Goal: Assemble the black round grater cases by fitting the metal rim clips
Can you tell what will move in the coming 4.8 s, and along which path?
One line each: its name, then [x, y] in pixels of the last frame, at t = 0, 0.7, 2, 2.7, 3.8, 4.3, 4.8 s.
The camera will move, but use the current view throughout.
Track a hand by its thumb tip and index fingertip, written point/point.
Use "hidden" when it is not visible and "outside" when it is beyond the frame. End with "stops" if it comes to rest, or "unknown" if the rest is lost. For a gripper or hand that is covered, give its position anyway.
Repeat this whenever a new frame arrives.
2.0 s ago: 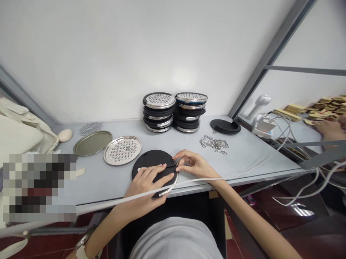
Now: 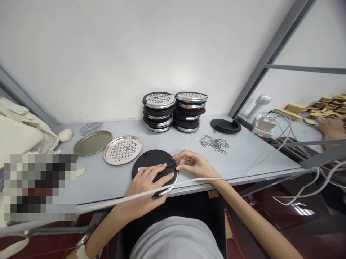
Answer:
right hand: [177, 169]/[173, 158] [177, 168]/[173, 159] [177, 167]/[173, 160] [177, 167]/[172, 161] [177, 167]/[181, 167] [177, 166]/[179, 166] [177, 167]/[174, 159]

